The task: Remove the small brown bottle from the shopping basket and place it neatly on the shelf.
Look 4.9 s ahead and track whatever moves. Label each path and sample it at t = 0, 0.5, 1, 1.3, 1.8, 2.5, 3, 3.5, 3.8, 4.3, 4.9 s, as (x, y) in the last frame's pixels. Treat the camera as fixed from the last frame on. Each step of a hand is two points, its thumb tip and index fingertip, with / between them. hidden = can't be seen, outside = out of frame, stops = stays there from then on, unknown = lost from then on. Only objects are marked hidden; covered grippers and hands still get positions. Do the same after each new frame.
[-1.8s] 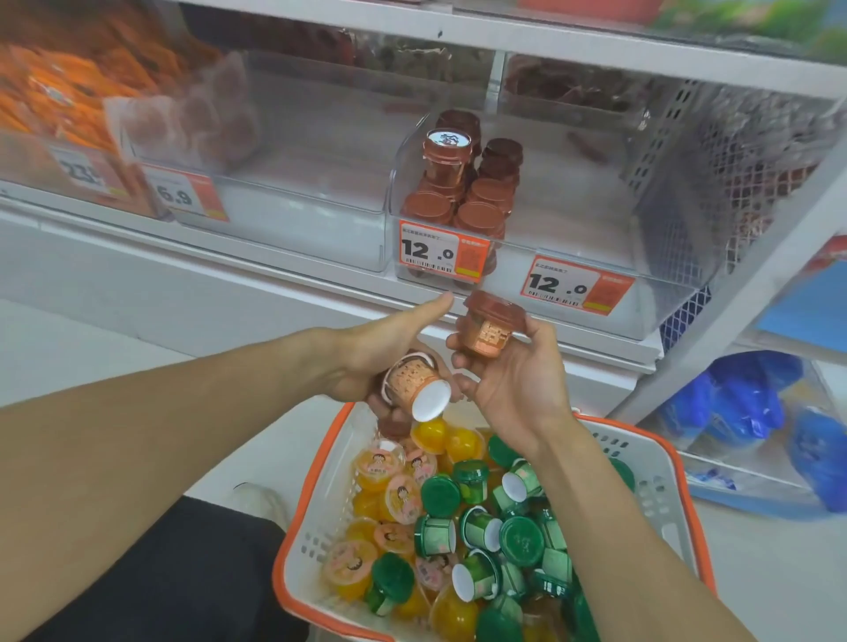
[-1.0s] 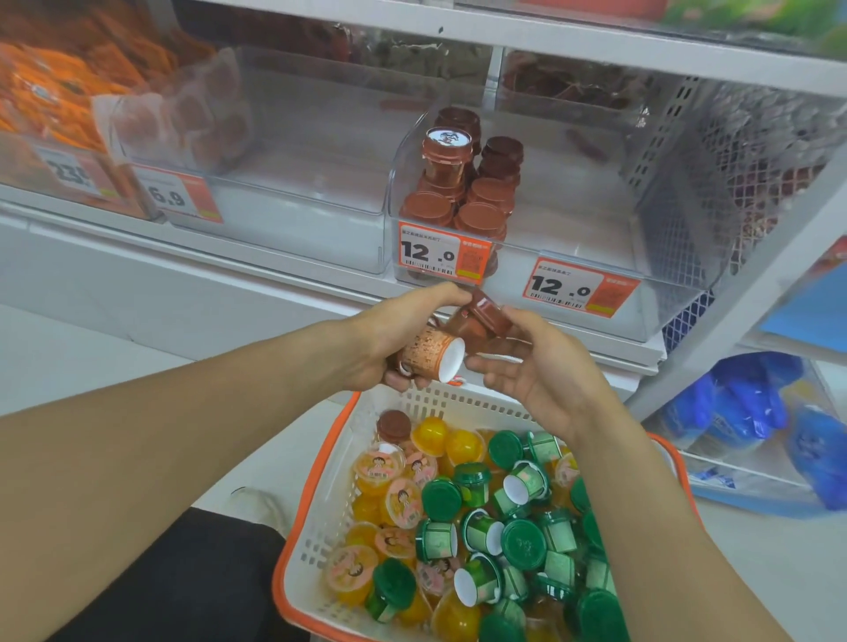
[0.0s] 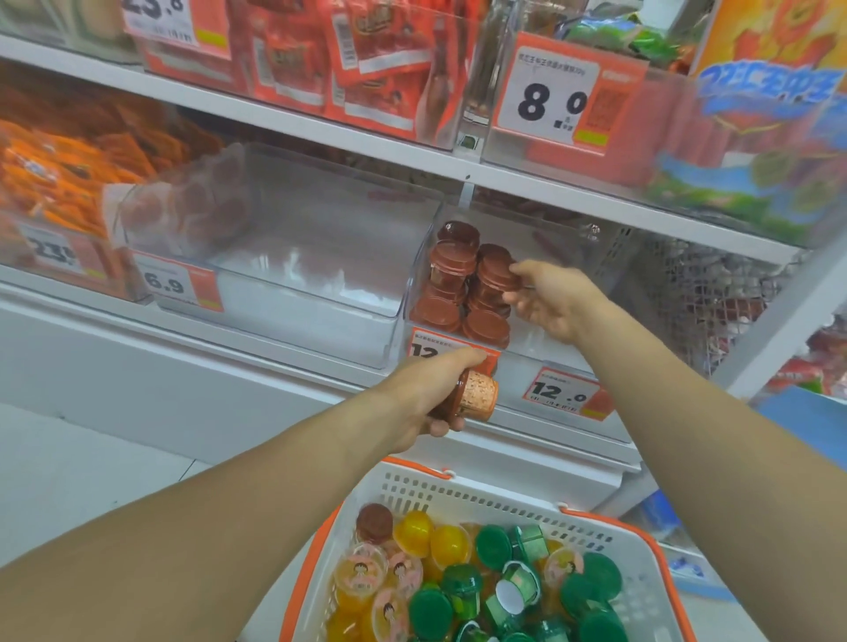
small brown bottle: (470, 394) (477, 370) (484, 331) (456, 307) (443, 291) stops
small brown bottle: (375, 523) (375, 523) (375, 523) (375, 523) (375, 523) (375, 523) (363, 522) (452, 463) (519, 376) (518, 338) (492, 307)
left hand: (486, 357)/(480, 383) (460, 320)/(498, 361) (467, 304)/(465, 343) (446, 299)/(463, 335) (416, 317)/(419, 311) (350, 481)/(339, 503) (369, 478)/(350, 492) (444, 453)/(429, 465) (519, 396)/(509, 368) (511, 316)/(550, 355) (467, 364)/(473, 374)
right hand: (509, 269)/(507, 276) (477, 365)/(483, 358) (500, 302)/(487, 332) (470, 303)/(473, 299) (467, 278)/(467, 274) (386, 505)/(387, 500) (361, 524)/(375, 507) (433, 468)/(457, 445) (545, 354)/(519, 364) (545, 320)/(537, 314) (504, 301)/(499, 288)

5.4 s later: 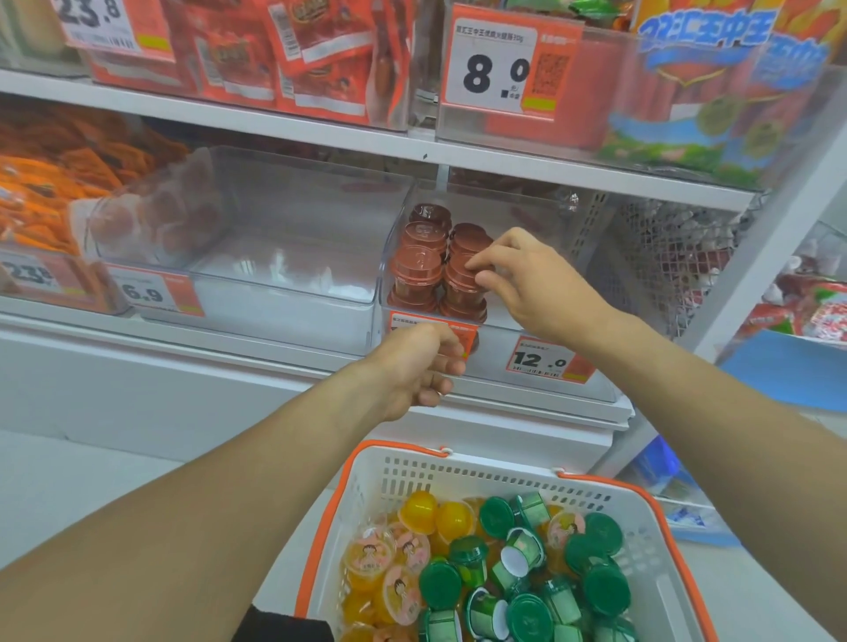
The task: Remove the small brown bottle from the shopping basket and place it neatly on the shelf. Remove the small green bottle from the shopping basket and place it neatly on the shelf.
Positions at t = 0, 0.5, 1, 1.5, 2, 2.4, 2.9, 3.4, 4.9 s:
small green bottle: (520, 552) (520, 552) (520, 552) (530, 537) (564, 463) (563, 439) (567, 402) (563, 280) hidden
small green bottle: (468, 560) (468, 560) (468, 560) (471, 558) (495, 477) (492, 495) (526, 454) (484, 371) (533, 335)
left hand: (456, 352)/(461, 358) (446, 371)/(451, 382) (461, 566)/(451, 534) (479, 558)/(461, 542) (484, 483)/(490, 482) (491, 442)/(528, 475) (551, 394)/(572, 429) (494, 335)/(500, 356) (554, 350)/(542, 299)
right hand: (478, 272)/(467, 266) (571, 307)/(553, 307) (524, 565)/(532, 521) (535, 532)/(537, 520) (576, 455)/(539, 454) (563, 428)/(571, 421) (570, 392)/(571, 374) (575, 254)/(574, 267) (542, 306)/(529, 324)

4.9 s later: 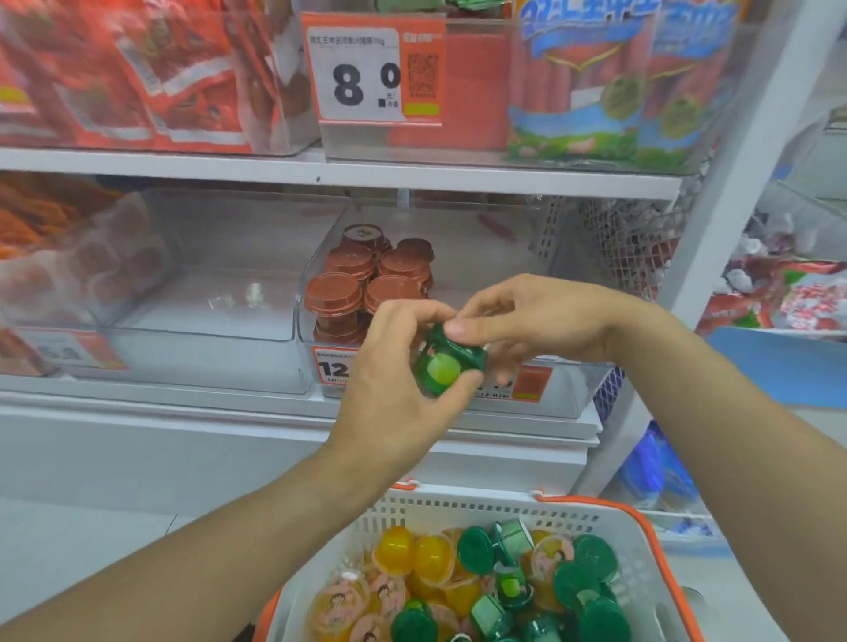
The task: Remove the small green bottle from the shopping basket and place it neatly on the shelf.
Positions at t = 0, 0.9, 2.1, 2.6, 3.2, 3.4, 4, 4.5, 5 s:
small green bottle: (447, 363) (451, 327) (450, 334) stops
small green bottle: outside outside outside outside (490, 491) (504, 409) (482, 391) (467, 288) (449, 304)
small green bottle: outside outside outside outside (438, 544) (456, 490) (450, 466) (444, 461) (444, 450)
left hand: (473, 376)/(452, 321) (466, 441)/(455, 389) outside outside/(458, 631) (426, 517)/(475, 541) (450, 462)/(489, 491) (488, 401)/(490, 443) (477, 416)/(463, 456) (468, 403)/(463, 443)
right hand: (449, 330)/(451, 348) (452, 330)/(452, 311) (487, 617)/(473, 588) outside/(501, 634) (495, 479)/(477, 465) (507, 406)/(494, 409) (463, 355)/(462, 391) (455, 264)/(478, 275) (451, 297)/(451, 292)

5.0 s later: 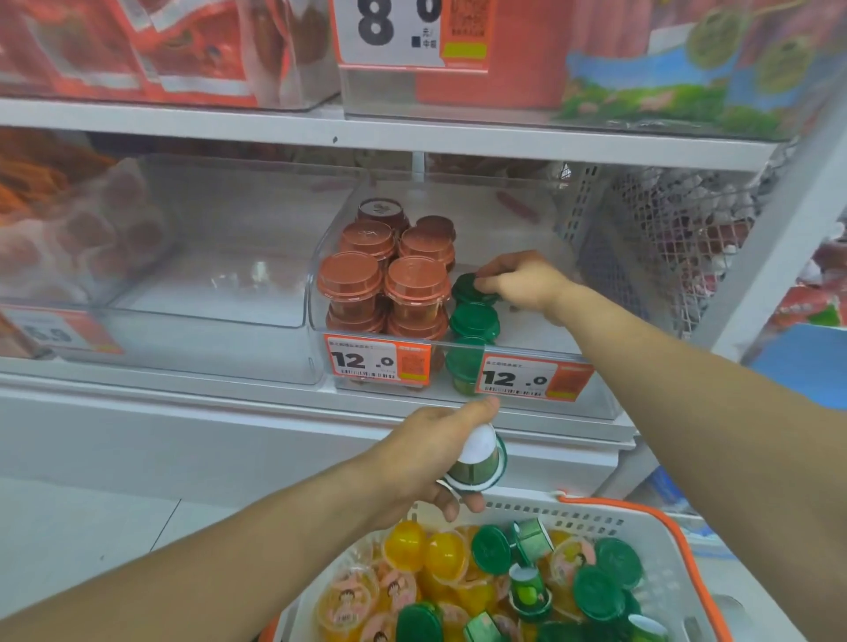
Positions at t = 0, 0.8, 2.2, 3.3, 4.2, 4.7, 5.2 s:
small green bottle: (475, 458) (502, 424) (492, 242) (475, 264) stops
small green bottle: (483, 630) (483, 630) (483, 630) (483, 630) (483, 630) (480, 635) (447, 464)
small green bottle: (420, 625) (420, 625) (420, 625) (420, 625) (420, 625) (425, 630) (406, 591)
left hand: (501, 403)/(491, 446) (544, 422)/(482, 368) (489, 393)/(481, 337) (477, 403)/(476, 348) outside/(449, 610) (424, 598)/(429, 602) (426, 525)/(448, 562)
right hand: (475, 282)/(474, 276) (507, 429)/(490, 380) (504, 235)/(500, 238) (490, 253)/(498, 247) outside/(496, 620) outside/(477, 613) (458, 449)/(449, 460)

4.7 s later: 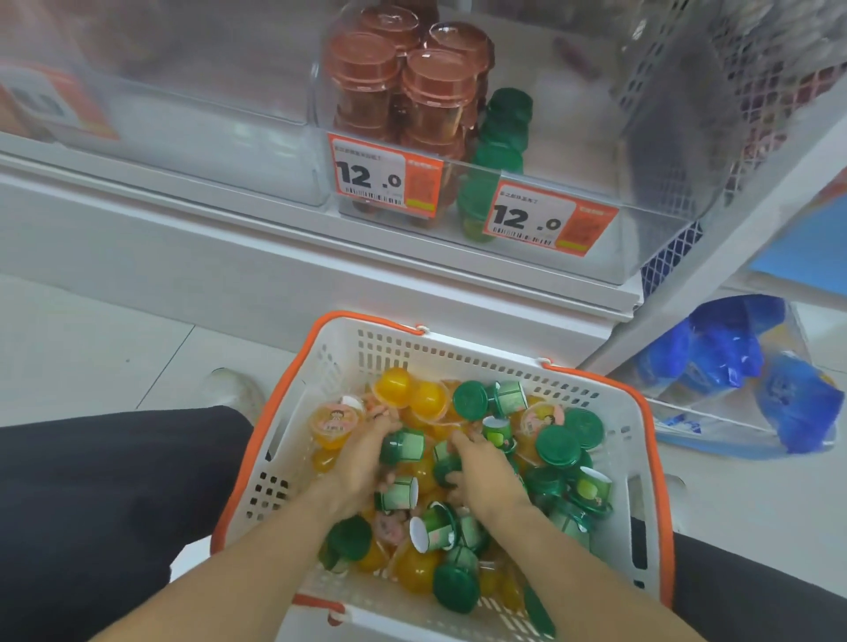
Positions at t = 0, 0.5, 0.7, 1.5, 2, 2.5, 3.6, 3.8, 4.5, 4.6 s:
small green bottle: (447, 462) (442, 298) (475, 247) (549, 44) (549, 176) (548, 191) (555, 213) stops
small green bottle: (401, 446) (386, 397) (384, 356) (419, 230) (472, 293) (487, 275) (503, 151) (524, 135) (554, 172) (563, 176)
left hand: (404, 422)/(407, 428) (412, 347)/(428, 383) (425, 258)/(475, 329) (447, 151)/(472, 208) (493, 237)/(497, 266) (503, 222)/(507, 239) (496, 107)/(515, 135) (469, 114)/(486, 163) (514, 228)/(525, 236) (513, 233)/(525, 242)
right hand: (455, 478)/(448, 445) (455, 282)/(445, 296) (492, 224)/(438, 251) (579, 26)/(561, 29) (528, 183)/(547, 167) (533, 196)/(552, 190) (473, 153)/(471, 125) (494, 120)/(516, 119) (565, 173)/(552, 160) (592, 173)/(568, 161)

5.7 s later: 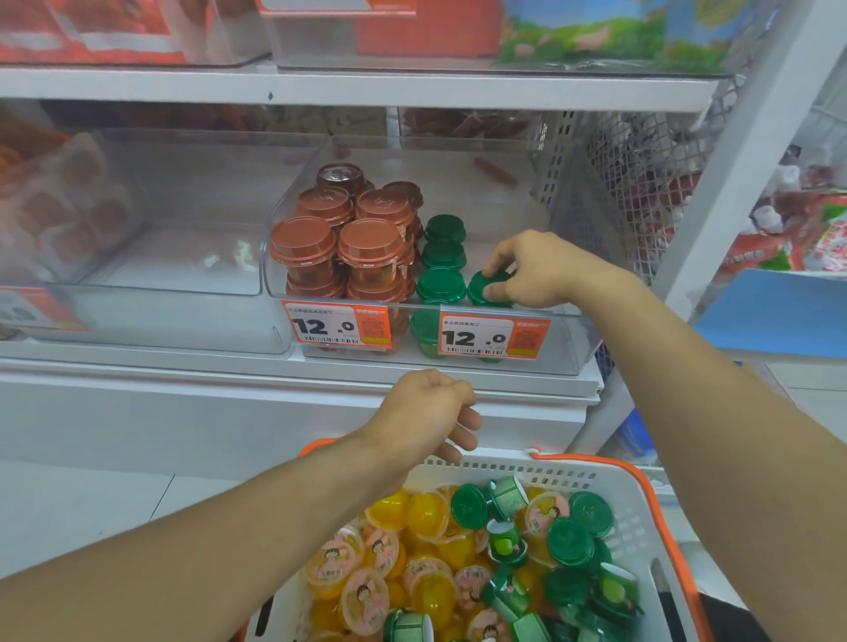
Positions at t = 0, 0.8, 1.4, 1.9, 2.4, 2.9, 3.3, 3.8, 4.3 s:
small green bottle: (506, 496) (506, 496) (476, 503) (469, 503) (405, 414) (430, 338) (456, 268) (489, 249) (482, 255)
small green bottle: (470, 506) (455, 510) (444, 513) (367, 494) (313, 534) (385, 395) (385, 330) (416, 377) (410, 374)
left hand: (466, 394)/(469, 404) (493, 529)/(489, 484) (451, 493)/(446, 499) (372, 465)/(385, 490) (397, 499)/(381, 473) (445, 372)/(424, 349) (449, 315)/(415, 302) (442, 354)/(432, 366) (430, 348)/(420, 358)
right hand: (480, 290)/(482, 275) (515, 507)/(525, 490) (495, 503)/(493, 487) (477, 505)/(473, 486) (426, 407)/(397, 402) (454, 305)/(425, 329) (474, 267)/(470, 256) (482, 242)/(502, 228) (477, 252)/(485, 239)

